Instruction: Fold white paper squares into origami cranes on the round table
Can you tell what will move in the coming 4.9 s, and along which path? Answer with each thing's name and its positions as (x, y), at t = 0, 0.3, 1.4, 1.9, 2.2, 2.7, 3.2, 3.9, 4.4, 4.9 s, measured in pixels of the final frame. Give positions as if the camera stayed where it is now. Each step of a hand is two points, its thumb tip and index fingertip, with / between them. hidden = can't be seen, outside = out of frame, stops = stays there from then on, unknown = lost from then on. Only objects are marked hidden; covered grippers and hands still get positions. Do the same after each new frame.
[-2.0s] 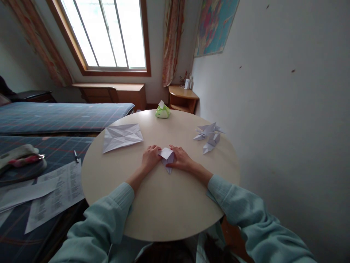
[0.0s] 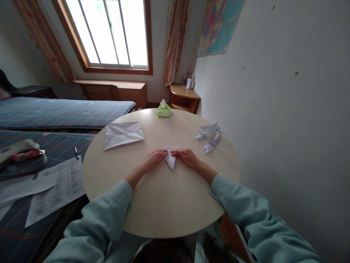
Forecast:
left hand: (167, 156)/(170, 155) (171, 161)/(171, 151) (167, 159)/(169, 156) (165, 155)/(166, 150) (168, 159)/(171, 155) (170, 157)/(172, 154) (166, 150)/(168, 156) (168, 152)/(166, 145) (168, 161)/(171, 151) (167, 151)/(168, 150)
right hand: (175, 153)/(171, 156) (170, 157)/(167, 151) (175, 155)/(173, 156) (175, 154)/(172, 149) (175, 154)/(173, 149) (172, 154)/(176, 144) (183, 143)/(182, 141) (175, 153)/(175, 144) (175, 153)/(173, 151) (174, 152)/(173, 153)

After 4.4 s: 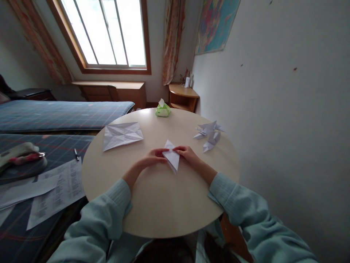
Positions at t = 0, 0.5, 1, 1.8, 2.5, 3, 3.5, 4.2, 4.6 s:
white folded origami paper: (172, 156) (169, 154) (168, 155) (166, 151) (168, 156) (166, 154) (167, 153) (167, 158) (167, 159)
left hand: (167, 161)/(170, 151) (166, 150)/(167, 149) (167, 153)/(166, 153) (166, 150)/(163, 148) (168, 160)/(171, 152) (165, 159)/(165, 158) (164, 155)/(164, 156) (165, 161)/(168, 158) (163, 159)/(169, 159)
right hand: (174, 152)/(172, 151) (173, 152)/(172, 153) (171, 154)/(174, 151) (171, 153)/(176, 157) (172, 156)/(170, 149) (170, 161)/(171, 159) (171, 156)/(170, 155) (175, 156)/(170, 155) (171, 165)/(169, 162)

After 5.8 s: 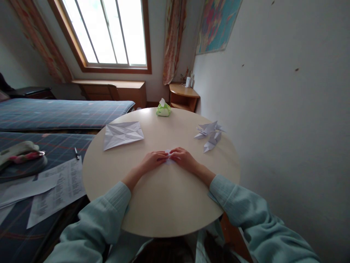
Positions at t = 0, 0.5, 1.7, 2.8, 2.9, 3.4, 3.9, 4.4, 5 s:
right hand: (172, 158)/(170, 160) (172, 163)/(168, 159) (174, 155)/(177, 156) (173, 161)/(172, 161) (173, 161)/(172, 161) (173, 159)/(173, 158) (177, 152)/(175, 154) (172, 163)/(172, 161) (172, 159)/(171, 159)

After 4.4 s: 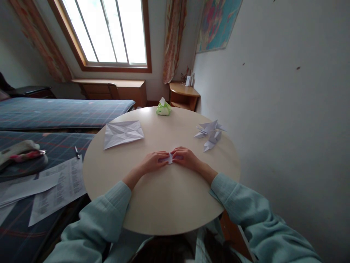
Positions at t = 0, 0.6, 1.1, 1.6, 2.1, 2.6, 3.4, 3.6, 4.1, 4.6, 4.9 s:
white folded origami paper: (170, 157) (170, 157) (171, 156) (169, 157) (168, 154) (166, 146) stops
left hand: (167, 162)/(172, 158) (167, 158)/(171, 157) (167, 160)/(171, 159) (165, 156)/(168, 156) (166, 152)/(169, 149) (165, 145)/(162, 140) (166, 144)/(163, 145) (167, 144)/(163, 145) (167, 144)/(164, 146) stops
right hand: (172, 161)/(172, 160) (173, 158)/(171, 158) (173, 157)/(172, 157) (173, 154)/(173, 154) (170, 152)/(168, 151) (170, 144)/(171, 141) (168, 144)/(172, 143) (168, 144)/(171, 142) (170, 145)/(172, 147) (170, 145)/(172, 146) (168, 148)/(169, 149)

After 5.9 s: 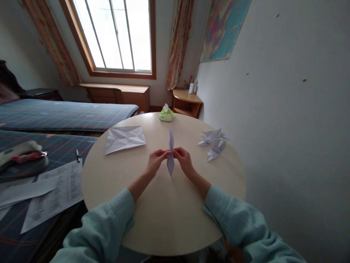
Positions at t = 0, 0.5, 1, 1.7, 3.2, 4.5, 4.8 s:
white folded origami paper: (171, 153) (171, 157) (170, 156) (172, 153) (186, 145) (169, 155) (173, 152)
left hand: (171, 153)/(169, 154) (171, 154)/(171, 154) (168, 152)/(167, 154) (170, 152)/(170, 155) (171, 155)/(169, 155) (170, 154)/(167, 159) (168, 156)/(169, 147)
right hand: (172, 152)/(173, 153) (168, 157)/(174, 155) (170, 154)/(174, 153) (173, 152)/(174, 153) (186, 144)/(185, 145) (171, 156)/(171, 155) (173, 153)/(172, 150)

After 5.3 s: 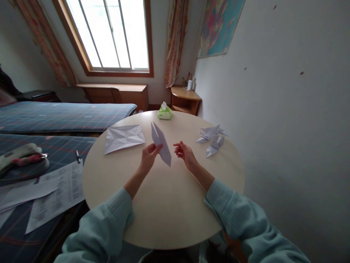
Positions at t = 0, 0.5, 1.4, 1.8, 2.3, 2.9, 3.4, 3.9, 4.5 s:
white folded origami paper: (162, 145) (168, 163) (171, 170) (173, 165) (173, 165) (171, 154) (171, 155) (167, 155) (170, 154)
left hand: (163, 146)/(164, 146) (169, 152)/(164, 156) (166, 148)/(163, 154) (175, 158)/(172, 163) (173, 156)/(170, 162) (167, 151)/(168, 149) (169, 155)/(169, 147) (167, 152)/(164, 153) (170, 156)/(167, 154)
right hand: (180, 141)/(174, 146) (168, 155)/(173, 158) (169, 160)/(172, 161) (175, 147)/(176, 153) (180, 141)/(178, 147) (172, 150)/(175, 153) (172, 151)/(175, 154) (170, 153)/(172, 155) (173, 151)/(175, 152)

